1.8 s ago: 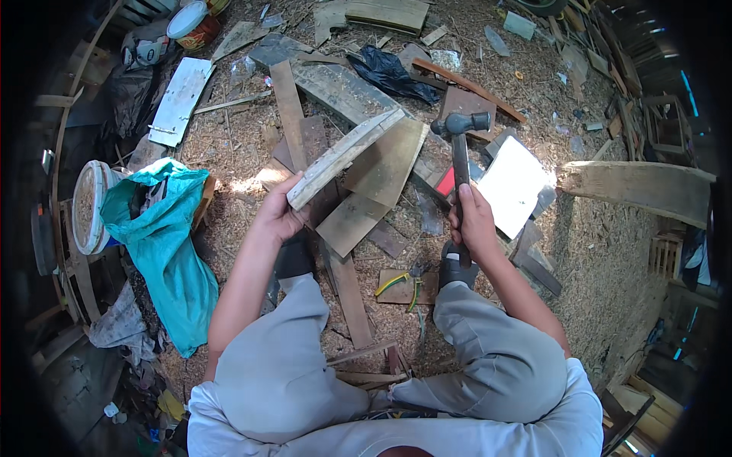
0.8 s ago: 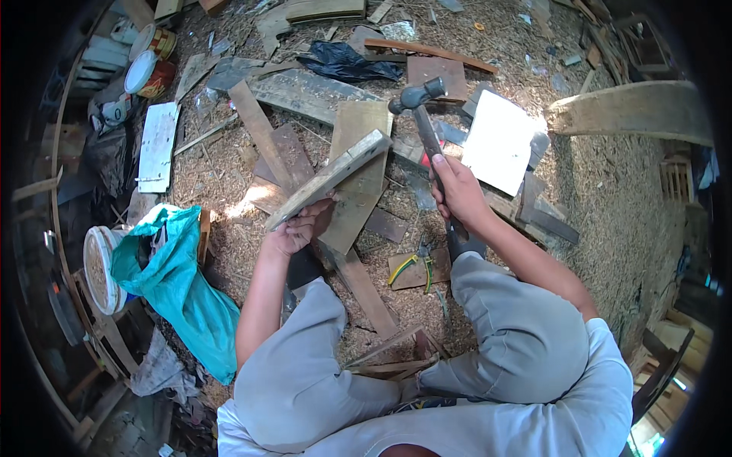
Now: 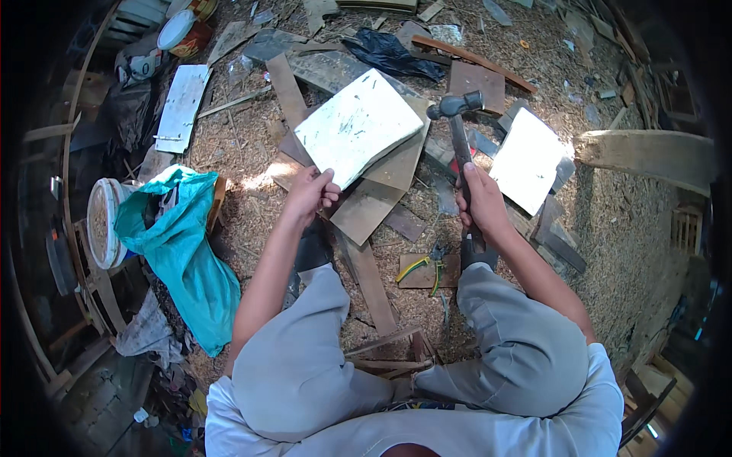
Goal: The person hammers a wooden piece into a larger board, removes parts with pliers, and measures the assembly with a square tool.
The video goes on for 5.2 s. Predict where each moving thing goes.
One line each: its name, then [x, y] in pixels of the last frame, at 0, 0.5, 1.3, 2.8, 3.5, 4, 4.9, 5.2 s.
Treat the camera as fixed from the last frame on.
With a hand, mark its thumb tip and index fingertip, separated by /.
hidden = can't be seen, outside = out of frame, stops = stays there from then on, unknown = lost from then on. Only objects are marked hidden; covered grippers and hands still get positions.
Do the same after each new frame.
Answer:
worn white-painted wooden board: [358, 127] [356, 126] [375, 143] [379, 139] [364, 152] [375, 140] stops
ball-peen hammer: [462, 151] [461, 155] [471, 154] [459, 151] [457, 152] [445, 148] [444, 153] [446, 158]
left hand: [333, 166]/[332, 166] [339, 162]/[334, 168] [326, 165]/[321, 163] [371, 172]/[359, 168] [339, 149]/[326, 131] [365, 122]/[340, 85] [359, 113]/[344, 93] [360, 114]/[347, 92]
right hand: [469, 161]/[461, 183] [468, 164]/[462, 186] [475, 164]/[467, 185] [462, 169]/[464, 180] [458, 175]/[463, 175] [444, 170]/[454, 164] [444, 174]/[449, 154] [443, 176]/[446, 155]

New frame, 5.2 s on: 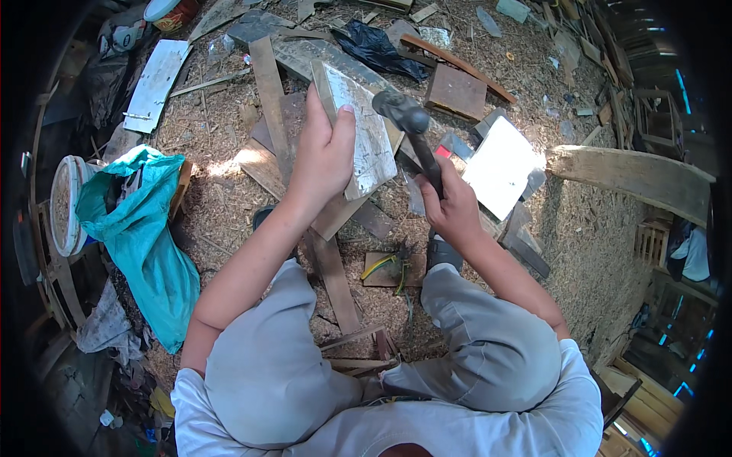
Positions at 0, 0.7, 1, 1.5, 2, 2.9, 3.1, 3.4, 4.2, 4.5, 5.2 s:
worn white-painted wooden board: [360, 133] [362, 132] [364, 131] [362, 132] [361, 133] [372, 131] [372, 134] [379, 132] [379, 148] [380, 168] [371, 161]
ball-peen hammer: [426, 158] [420, 163] [419, 164] [418, 164] [413, 158] [420, 134] [417, 137] [424, 147] [437, 138] [441, 154] [481, 157]
left hand: [347, 103]/[334, 80] [351, 98]/[340, 78] [343, 93]/[339, 76] [341, 95]/[335, 77] [339, 97]/[337, 79] [350, 94]/[347, 74] [353, 106]/[335, 82] [359, 104]/[340, 79] [390, 145]/[349, 94] [387, 180]/[351, 123] [333, 150]/[326, 128]
right hand: [421, 175]/[426, 155] [418, 184]/[427, 164] [415, 185]/[425, 165] [418, 178]/[427, 174] [414, 178]/[426, 172] [426, 154]/[431, 158] [427, 160]/[437, 165] [429, 167]/[444, 174] [443, 150]/[437, 172] [450, 167]/[442, 186] [487, 165]/[471, 183]

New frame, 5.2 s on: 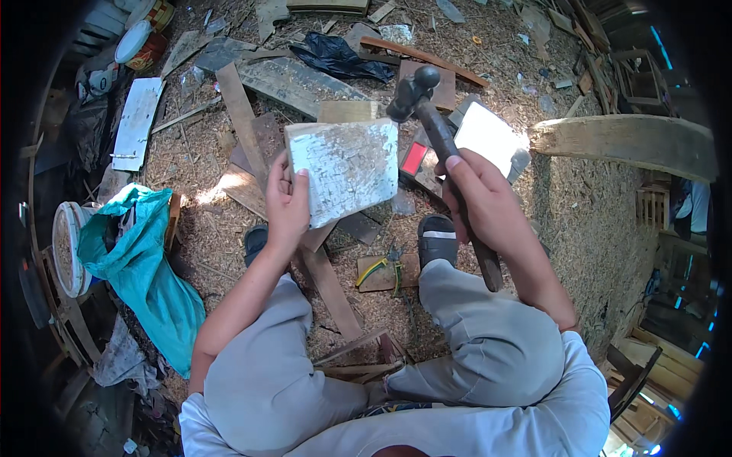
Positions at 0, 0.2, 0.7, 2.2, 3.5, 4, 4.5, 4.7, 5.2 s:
worn white-painted wooden board: [344, 169] [321, 146] [301, 120] [335, 182] [301, 140] [311, 156] [325, 156] [326, 158] [326, 163]
ball-peen hammer: [445, 149] [461, 145] [412, 155] [439, 158] [448, 138] [398, 162] [391, 166] [382, 181] [374, 190]
left hand: [305, 165]/[296, 145] [272, 146]/[259, 123] [284, 94]/[275, 77] [320, 220]/[338, 186] [246, 148]/[259, 142] [272, 158]/[272, 151] [291, 155]/[286, 154] stops
right hand: [451, 157]/[439, 177] [464, 149]/[449, 167] [419, 167]/[421, 187] [435, 152]/[432, 174] [444, 148]/[434, 151] [396, 161]/[388, 163] [386, 175]/[395, 161] [380, 192]/[393, 173] [376, 197]/[388, 177]

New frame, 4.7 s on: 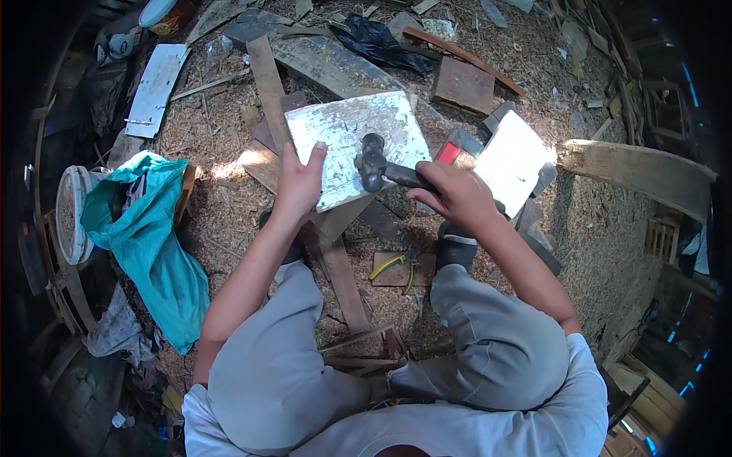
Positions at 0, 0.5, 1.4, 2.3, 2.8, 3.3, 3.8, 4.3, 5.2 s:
worn white-painted wooden board: [356, 146] [355, 152] [354, 152] [402, 134] [412, 145] stops
ball-peen hammer: [414, 178] [405, 186] [413, 172] [474, 159] [470, 161] [474, 167] [469, 167] [464, 164] [480, 159]
left hand: [321, 140]/[312, 137] [320, 144]/[312, 140] [324, 145]/[316, 140] [370, 103]/[351, 103] [384, 111]/[369, 111] [385, 103]/[378, 81] [396, 92]/[367, 71] stops
right hand: [412, 190]/[426, 172] [406, 195]/[421, 175] [405, 182]/[423, 171] [478, 156]/[468, 174] [474, 161]/[463, 178] [475, 169]/[468, 185] [469, 170]/[467, 179] [466, 168]/[469, 177] [480, 166]/[480, 170]

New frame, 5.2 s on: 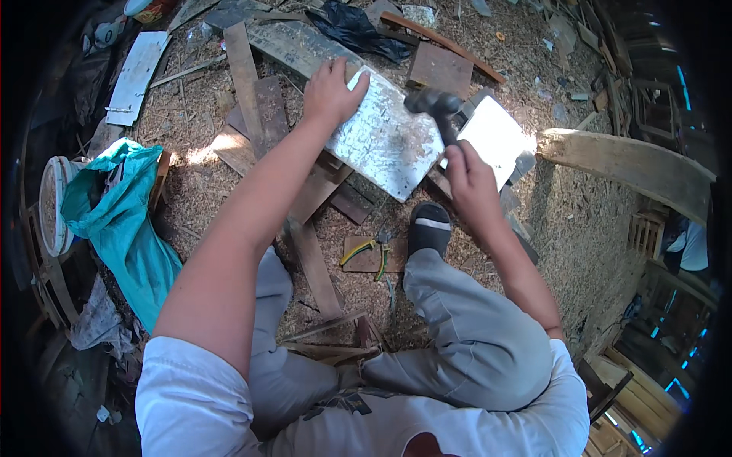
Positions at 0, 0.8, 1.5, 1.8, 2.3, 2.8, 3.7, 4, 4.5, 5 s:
ball-peen hammer: [452, 142] [437, 164] [443, 169] [414, 177] [439, 147] [426, 153] [429, 164] [431, 161] [444, 143] [441, 112]
left hand: [369, 73]/[347, 55] [373, 73]/[351, 57] [365, 70]/[346, 56] [367, 71]/[350, 56] [370, 71]/[353, 56] [370, 68]/[353, 53] [370, 70]/[350, 58] [369, 69]/[350, 60] [366, 66]/[349, 58] [353, 63]/[348, 58]
right hand: [451, 149]/[452, 154] [436, 169]/[443, 167] [455, 153]/[433, 171] [420, 163]/[409, 186] [439, 142]/[437, 159] [434, 148]/[431, 165] [424, 175]/[437, 164] [425, 165]/[436, 162] [446, 114]/[436, 142] [436, 103]/[439, 126]

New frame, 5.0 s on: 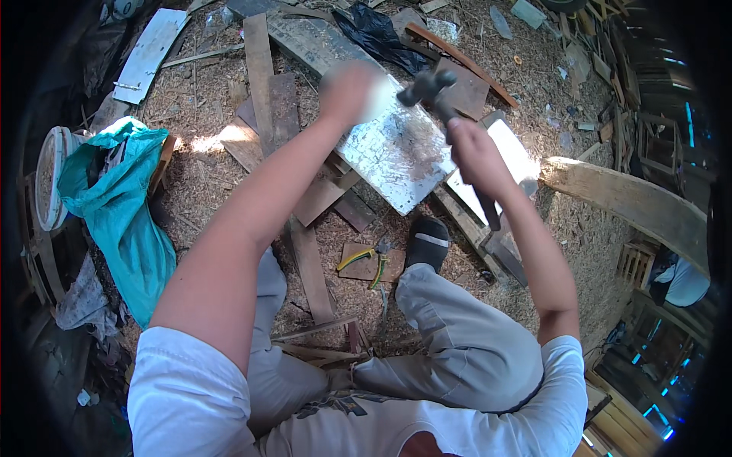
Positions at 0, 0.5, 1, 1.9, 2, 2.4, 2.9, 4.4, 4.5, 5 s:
worn white-painted wooden board: [396, 144] [398, 144] [396, 142] [360, 156] [359, 159] [339, 170] [343, 169] [340, 143] [342, 149] [317, 146]
ball-peen hammer: [457, 131] [479, 165] [459, 179] [438, 185] [435, 198] [429, 197] [443, 166] [420, 165] stops
yellow-green handled pliers: [372, 256] [372, 256] [372, 256] [372, 256] [372, 256] [372, 256] [372, 256] [406, 194] [424, 190] [429, 158]
left hand: [374, 69]/[369, 62] [372, 70]/[366, 64] [377, 69]/[372, 63] [287, 127]/[287, 124] [293, 138]/[292, 127] [282, 155]/[280, 134] [302, 173]/[305, 149] [279, 180]/[301, 160] [291, 190]/[318, 177] [274, 184]/[259, 149]
right hand: [454, 122]/[453, 145] [460, 159]/[462, 170] [438, 177]/[446, 178] [429, 187]/[427, 165] [424, 200]/[421, 178] [411, 209]/[418, 192] [435, 175]/[444, 170] [412, 208]/[413, 206] [426, 198]/[429, 198] [426, 174]/[417, 155]

